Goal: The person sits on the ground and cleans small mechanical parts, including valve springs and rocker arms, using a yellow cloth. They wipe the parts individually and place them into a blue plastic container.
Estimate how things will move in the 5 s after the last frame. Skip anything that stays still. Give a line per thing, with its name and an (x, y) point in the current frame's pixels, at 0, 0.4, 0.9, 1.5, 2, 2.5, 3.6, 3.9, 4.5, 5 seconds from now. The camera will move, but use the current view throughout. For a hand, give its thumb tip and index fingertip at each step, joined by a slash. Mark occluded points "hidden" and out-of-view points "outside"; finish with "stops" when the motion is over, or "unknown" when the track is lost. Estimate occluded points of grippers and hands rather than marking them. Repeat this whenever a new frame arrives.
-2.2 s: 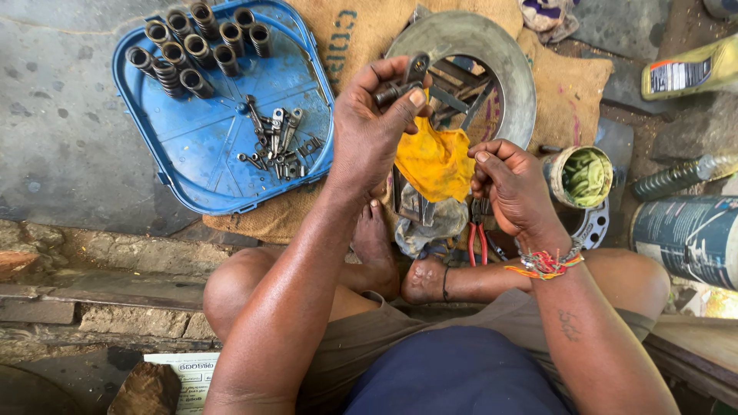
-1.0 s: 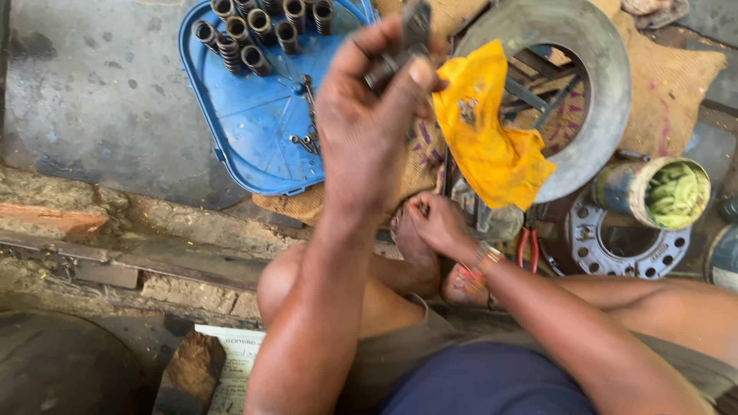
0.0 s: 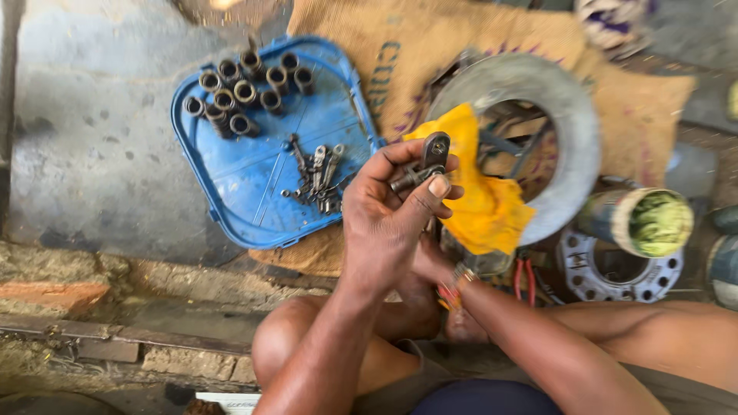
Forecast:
dark metal rocker lever with eyebolt: (426, 165) (462, 233) (543, 333) (572, 373) (582, 399) (591, 405) (591, 403) (583, 390) (588, 403) (591, 406)
thin metal wire pick: hidden (489, 264) (630, 379) outside outside outside outside outside outside outside
left hand: (441, 180)/(431, 148) (475, 252)/(462, 217) (556, 359)/(545, 316) (584, 403)/(575, 357) outside/(594, 380) outside/(604, 388) outside/(607, 384) outside/(593, 370) outside/(600, 377) outside/(604, 384)
right hand: (399, 238)/(405, 224) (509, 287)/(501, 270) (657, 396)/(670, 390) outside outside outside outside outside outside outside

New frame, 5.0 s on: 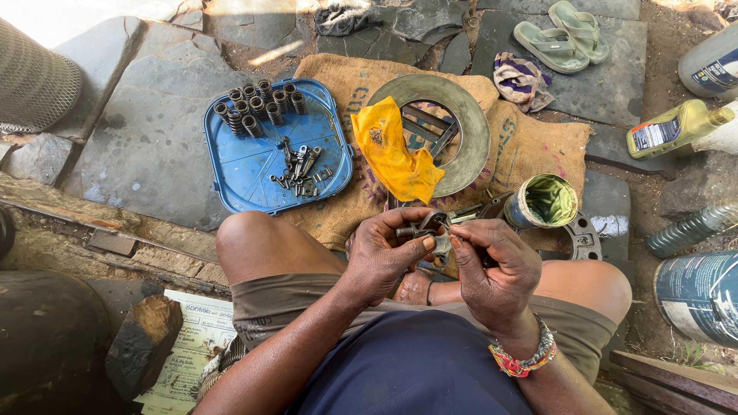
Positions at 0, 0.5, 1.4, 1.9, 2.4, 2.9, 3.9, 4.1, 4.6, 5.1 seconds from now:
dark metal rocker lever with eyebolt: (424, 225) (423, 223) (384, 146) (385, 133) (378, 131) (380, 134) (376, 140) (377, 141) (383, 138) (384, 138)
thin metal wire pick: (447, 231) (448, 229) (431, 168) (403, 130) (398, 133) (398, 133) (409, 175) stops
left hand: (431, 242)/(433, 215) (429, 239)/(432, 214) (393, 158)/(391, 139) (394, 140)/(388, 125) (388, 139)/(383, 125) (390, 142)/(385, 129) (384, 146)/(380, 135) (385, 147)/(382, 137) (389, 142)/(387, 133) (390, 143)/(386, 135)
right hand: (455, 237)/(456, 228) (457, 237)/(458, 228) (445, 170)/(444, 163) (417, 129)/(416, 125) (411, 131)/(410, 127) (410, 131)/(411, 126) (414, 176)/(416, 170) (413, 185)/(415, 174) (432, 172)/(429, 169) (403, 143)/(403, 142)

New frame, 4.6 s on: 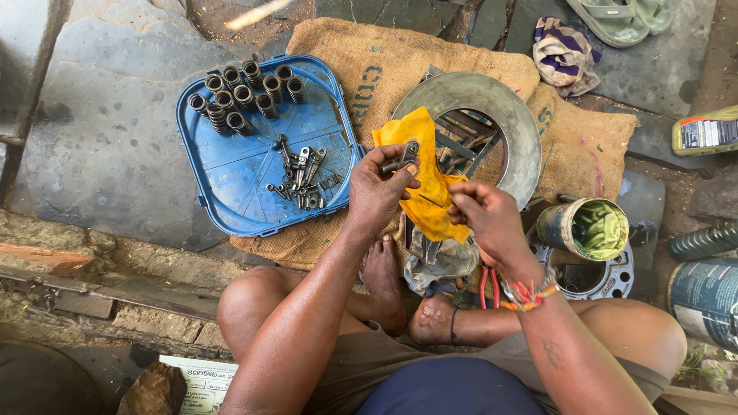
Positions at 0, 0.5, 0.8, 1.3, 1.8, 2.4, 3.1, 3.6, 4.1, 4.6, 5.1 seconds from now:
dark metal rocker lever with eyebolt: (405, 158) (405, 158) (391, 150) (392, 148) (394, 150) (395, 151) (402, 152) (407, 153) stops
short steel pivot pin: hidden hidden hidden hidden hidden (420, 178) (446, 165) (419, 147) (412, 147) (413, 149) (425, 149)
left hand: (413, 166)/(408, 150) (415, 167)/(407, 153) (402, 155)/(394, 145) (402, 156)/(395, 145) (404, 158)/(396, 146) (405, 158)/(399, 146) (413, 161)/(408, 145) (418, 162)/(414, 146) stops
right hand: (459, 198)/(453, 192) (427, 164)/(426, 161) (424, 175)/(423, 172) (432, 189)/(419, 171) (437, 194)/(428, 182) (432, 190)/(423, 181) (451, 169)/(449, 152) (426, 151)/(428, 139) (417, 153)/(419, 144) (417, 156)/(420, 151) (434, 156)/(433, 149)

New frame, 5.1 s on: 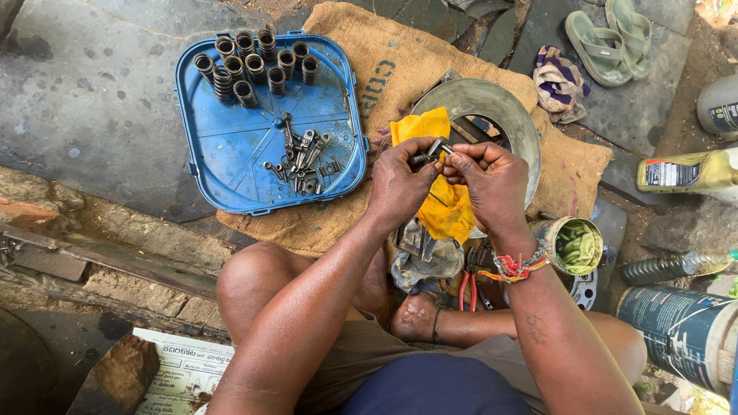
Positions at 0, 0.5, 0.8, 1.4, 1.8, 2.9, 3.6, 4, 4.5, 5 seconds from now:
dark metal rocker lever with eyebolt: (430, 152) (443, 161) (445, 160) (449, 160) (447, 158) (443, 151) stops
short steel pivot pin: (447, 150) (459, 158) (459, 160) hidden hidden (455, 150) (453, 148) (452, 146) stops
left hand: (439, 165)/(435, 145) (451, 173)/(440, 149) (453, 175)/(442, 153) (456, 175)/(448, 156) (456, 169)/(450, 147) (451, 164)/(451, 147) (450, 165)/(447, 145) (450, 163)/(446, 140) stops
right hand: (456, 158)/(455, 151) (471, 165)/(456, 151) (469, 165)/(459, 150) (474, 168)/(464, 152) (474, 158)/(467, 151) (456, 159)/(459, 147) (455, 149)/(471, 156) (450, 153)/(463, 155) (453, 148)/(464, 160) (452, 150)/(460, 153)

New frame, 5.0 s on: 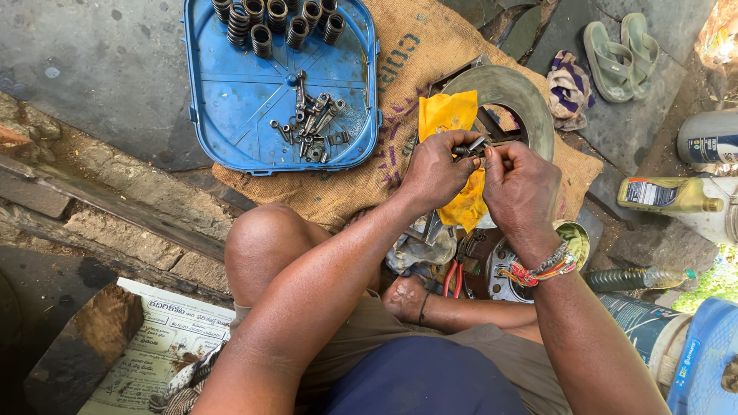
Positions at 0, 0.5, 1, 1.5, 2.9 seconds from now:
dark metal rocker lever with eyebolt: (472, 148) (471, 147) (481, 154) (481, 156) (486, 161)
left hand: (478, 161)/(476, 137) (479, 162)/(475, 137) (488, 166)/(493, 152) (487, 167)/(492, 152) (490, 176)/(496, 157)
right hand: (488, 150)/(494, 155) (487, 152)/(496, 149) (496, 160)/(509, 149) (497, 163)/(508, 152) (506, 159)/(511, 153)

